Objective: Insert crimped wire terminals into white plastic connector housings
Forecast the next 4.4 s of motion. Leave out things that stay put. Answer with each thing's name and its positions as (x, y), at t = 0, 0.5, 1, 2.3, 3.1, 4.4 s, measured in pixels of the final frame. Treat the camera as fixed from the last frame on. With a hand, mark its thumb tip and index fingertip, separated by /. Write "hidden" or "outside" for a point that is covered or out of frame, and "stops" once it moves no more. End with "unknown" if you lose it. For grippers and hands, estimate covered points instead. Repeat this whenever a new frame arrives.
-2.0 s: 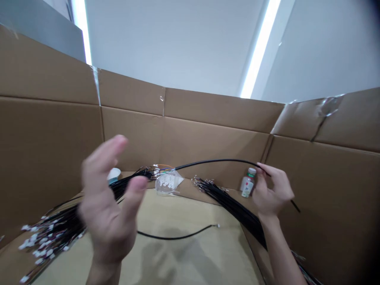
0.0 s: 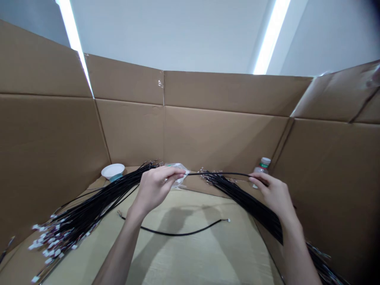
black cable with crimped wire ends: (237, 174) (239, 181) (242, 182) (240, 187) stops
left hand: (180, 174)/(186, 174) (189, 180)/(189, 177) (194, 193)/(191, 191) (193, 192)/(196, 190) (190, 191)/(192, 189) (188, 186)/(193, 182)
right hand: (251, 177)/(249, 178) (247, 184)/(245, 186) (249, 186)/(247, 188) (243, 190)/(241, 193) (243, 191)/(241, 194) (241, 190)/(239, 197)

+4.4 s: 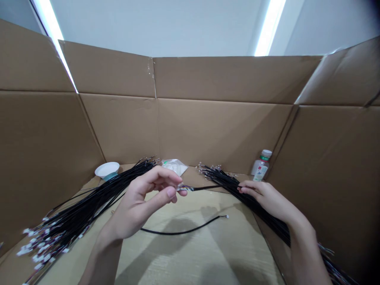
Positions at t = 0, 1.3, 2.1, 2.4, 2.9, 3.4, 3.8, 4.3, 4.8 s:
black cable with crimped wire ends: (235, 186) (255, 176) (252, 180) (253, 180) (246, 189) (238, 203) (226, 240) (246, 276) outside
white plastic connector housing: hidden hidden hidden hidden hidden (180, 166) (197, 189) (178, 181) (186, 190)
right hand: (239, 186)/(237, 194) (270, 183)/(273, 196) (268, 187)/(265, 196) (268, 187)/(266, 197) (258, 194)/(258, 203) (250, 205)/(244, 205) (203, 209)/(194, 193) (207, 194)/(199, 213) (211, 192)/(203, 223)

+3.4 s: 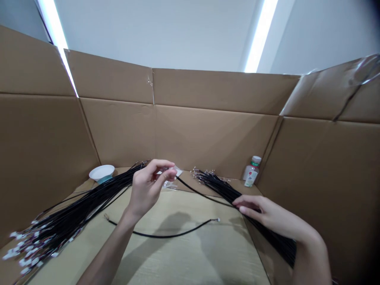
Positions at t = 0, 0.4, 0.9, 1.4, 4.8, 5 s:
black cable with crimped wire ends: (226, 204) (210, 236) (224, 264) (227, 277) (250, 267) (250, 267)
white plastic connector housing: (173, 169) (187, 190) (170, 182) (177, 191) hidden hidden
left hand: (174, 171)/(174, 167) (191, 192)/(190, 188) (180, 184)/(168, 182) (186, 195)/(174, 190) unknown
right hand: (237, 207)/(233, 207) (192, 208)/(185, 194) (195, 195)/(188, 212) (199, 193)/(191, 220) (191, 207)/(186, 217) (192, 207)/(185, 215)

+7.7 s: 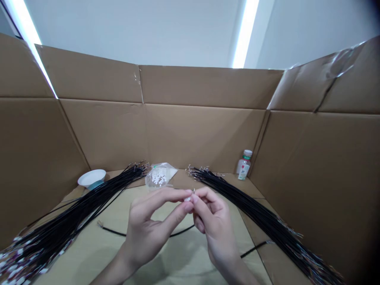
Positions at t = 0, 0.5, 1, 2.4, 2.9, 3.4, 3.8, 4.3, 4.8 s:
black cable with crimped wire ends: (246, 253) (241, 245) (243, 244) (247, 242) (247, 243) (249, 243) stops
white plastic connector housing: (187, 199) (180, 182) (173, 185) (188, 195) stops
left hand: (188, 204)/(194, 196) (182, 181)/(183, 179) (175, 184)/(177, 182) (191, 197)/(190, 193) stops
right hand: (190, 192)/(190, 204) (190, 195)/(191, 208) (187, 199)/(191, 213) (191, 200)/(195, 216) (191, 198)/(195, 215) (192, 198)/(197, 214) stops

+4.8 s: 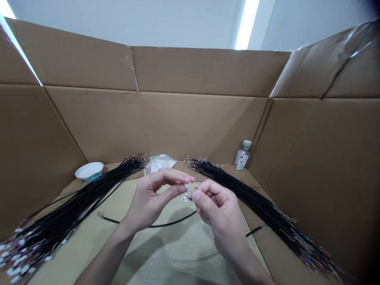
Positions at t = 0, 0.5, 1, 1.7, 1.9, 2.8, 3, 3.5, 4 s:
black cable with crimped wire ends: (250, 233) (251, 233) (251, 232) (248, 232) (249, 230) (250, 231) (251, 231) (249, 230) (230, 234)
white plastic connector housing: (186, 186) (188, 188) (188, 187) hidden hidden (187, 184) (188, 182) (188, 176) (239, 159)
left hand: (188, 186)/(189, 183) (186, 188)/(193, 187) (186, 188)/(191, 186) (176, 191)/(188, 195) (180, 192)/(191, 194) (184, 185)/(186, 179) (190, 186)/(192, 183) (187, 177)/(188, 181) (210, 205)/(208, 201)
right hand: (190, 187)/(196, 203) (191, 188)/(197, 203) (190, 186)/(194, 201) (186, 189)/(191, 204) (188, 189)/(193, 203) (190, 183)/(194, 196) (190, 183)/(191, 192) (198, 178)/(196, 183) (241, 164)/(240, 168)

